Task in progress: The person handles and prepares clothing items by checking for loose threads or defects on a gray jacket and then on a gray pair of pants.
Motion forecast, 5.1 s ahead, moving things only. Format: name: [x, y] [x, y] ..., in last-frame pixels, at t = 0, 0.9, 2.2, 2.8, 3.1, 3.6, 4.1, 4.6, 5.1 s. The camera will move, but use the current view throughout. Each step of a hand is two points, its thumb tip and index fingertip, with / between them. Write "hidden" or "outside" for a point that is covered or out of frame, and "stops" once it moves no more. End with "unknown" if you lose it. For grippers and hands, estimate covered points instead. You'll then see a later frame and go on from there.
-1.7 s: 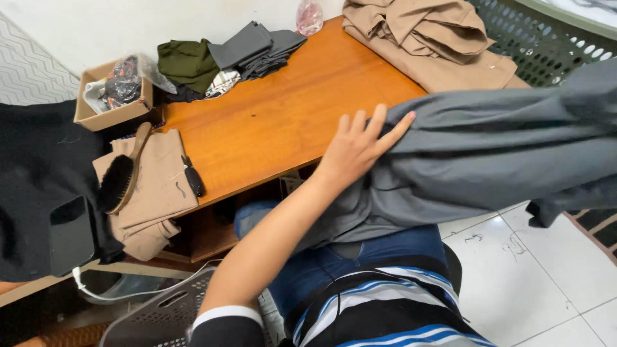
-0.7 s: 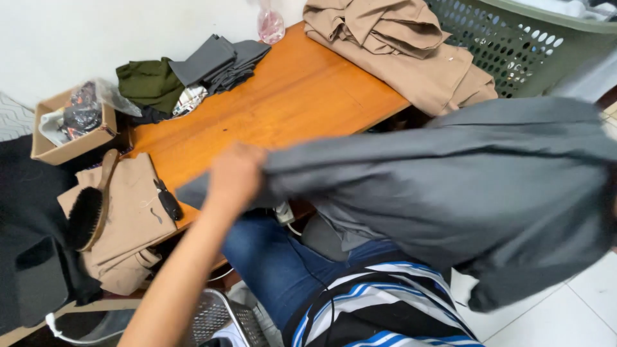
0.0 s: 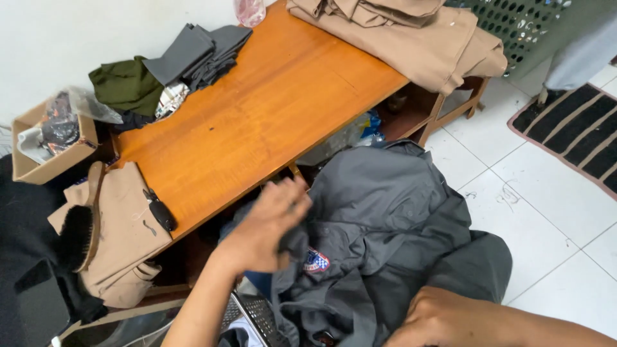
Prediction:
dark gray jacket with patch: [381, 251] [449, 141] [370, 215] [388, 203] [298, 165] [139, 188] outside outside outside
left hand: [285, 261]/[311, 197] [335, 173]/[338, 169] [330, 232]/[304, 216] [379, 306]/[368, 185] [300, 226]/[266, 151] [98, 176]/[89, 165] outside outside outside/[175, 326]
right hand: outside [531, 242]/[517, 232] [470, 265]/[485, 215] [430, 239]/[428, 205] [376, 249]/[351, 124] [242, 229]/[230, 201] outside [242, 275]/[228, 272] [338, 223]/[329, 220]

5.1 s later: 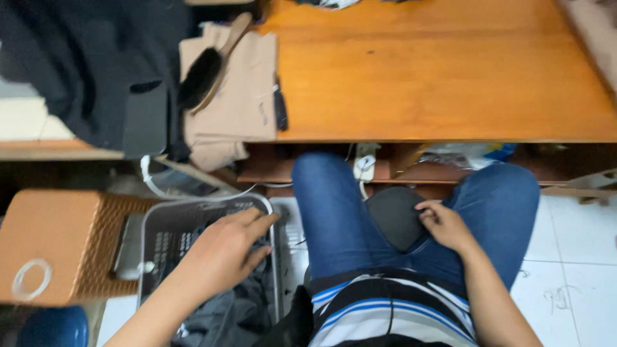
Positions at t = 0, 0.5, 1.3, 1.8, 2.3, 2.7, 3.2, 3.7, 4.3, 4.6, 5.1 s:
left hand: [267, 248]/[276, 216] [433, 122]/[426, 108] [432, 117]/[428, 79] unknown
right hand: [424, 218]/[417, 210] [413, 225]/[411, 217] outside outside outside outside outside outside [442, 21]/outside [587, 6]/outside outside

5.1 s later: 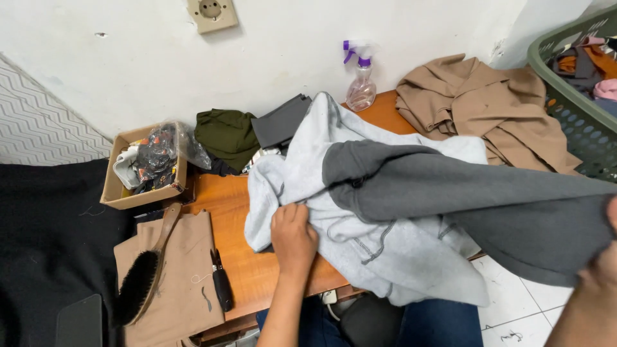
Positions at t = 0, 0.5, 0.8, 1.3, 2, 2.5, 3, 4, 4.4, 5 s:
light and dark gray fleece garment: [376, 198] [376, 199] [375, 201] [362, 226] [348, 222] [356, 239] [341, 220] [306, 221] [311, 222] [322, 220]
black thread snips: [221, 282] [221, 282] [221, 282] [221, 282] [221, 282] [221, 282] [221, 282] [295, 207] [305, 191] [312, 193]
left hand: [301, 227]/[303, 223] [383, 257]/[372, 220] [348, 266]/[364, 254] [318, 308]/[321, 285] [326, 258]/[311, 227] [336, 283]/[310, 236] [341, 259]/[313, 214] [301, 262]/[284, 240] [308, 256]/[298, 250] [299, 248]/[301, 250]
right hand: [614, 200]/[586, 177] [532, 254]/[524, 202] [459, 245]/[461, 196] [352, 215]/[356, 215] [335, 242]/[321, 229] [473, 252]/[478, 271] [246, 281]/[239, 278] [278, 212]/[264, 208] [286, 198]/[279, 190] [295, 204]/[281, 191]

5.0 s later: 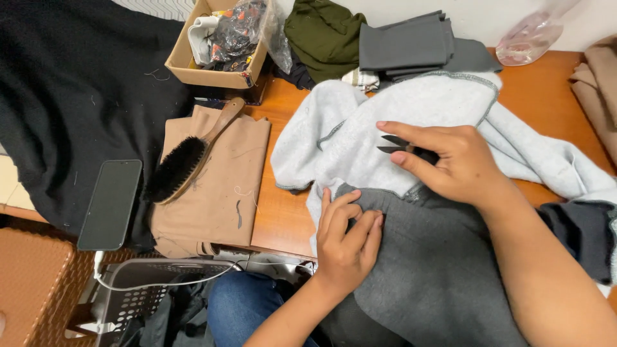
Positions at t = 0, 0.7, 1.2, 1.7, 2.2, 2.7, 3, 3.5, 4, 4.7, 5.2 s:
black thread snips: [413, 150] [417, 209] [403, 214] [405, 185] [412, 184] [420, 178] [420, 178] [421, 178] [437, 151] [426, 273] [404, 254]
left hand: [375, 216]/[376, 219] [375, 213]/[379, 217] [374, 214]/[377, 218] [325, 198]/[339, 205] [338, 198]/[342, 213] [397, 239]/[377, 234] [387, 232]/[382, 237] [382, 230]/[383, 240] [384, 241]/[382, 252] [384, 242]/[382, 253] [393, 242]/[391, 251]
right hand: [394, 155]/[383, 128] [405, 216]/[392, 207] [402, 211]/[396, 209] [386, 223]/[401, 192] [391, 202]/[380, 201] [399, 197]/[395, 199] [399, 197]/[397, 198] [401, 198]/[395, 199] [422, 150]/[397, 120] [410, 254]/[420, 250] [409, 250]/[414, 246]

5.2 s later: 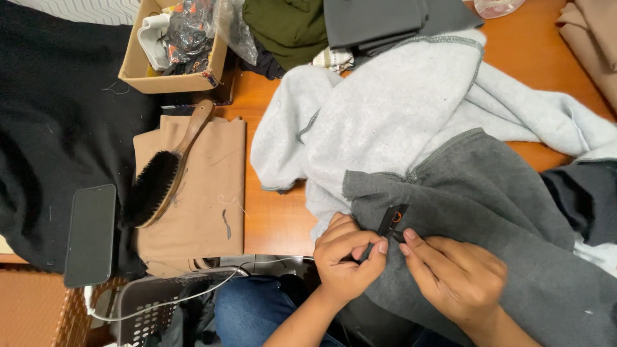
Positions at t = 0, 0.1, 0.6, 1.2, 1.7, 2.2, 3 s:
black thread snips: [403, 240] [402, 239] [400, 236] [396, 238] [447, 245] [444, 245] [430, 267]
left hand: [385, 237]/[385, 246] [384, 236]/[384, 245] [385, 238]/[383, 246] [384, 241]/[383, 249] [338, 232]/[345, 245] [386, 256]/[379, 234] [363, 253]/[372, 261]
right hand: [404, 241]/[409, 236] [404, 241]/[407, 236] [404, 239]/[405, 234] [400, 238]/[402, 235] [431, 240]/[442, 221] [425, 239]/[431, 222] [406, 252]/[414, 240]

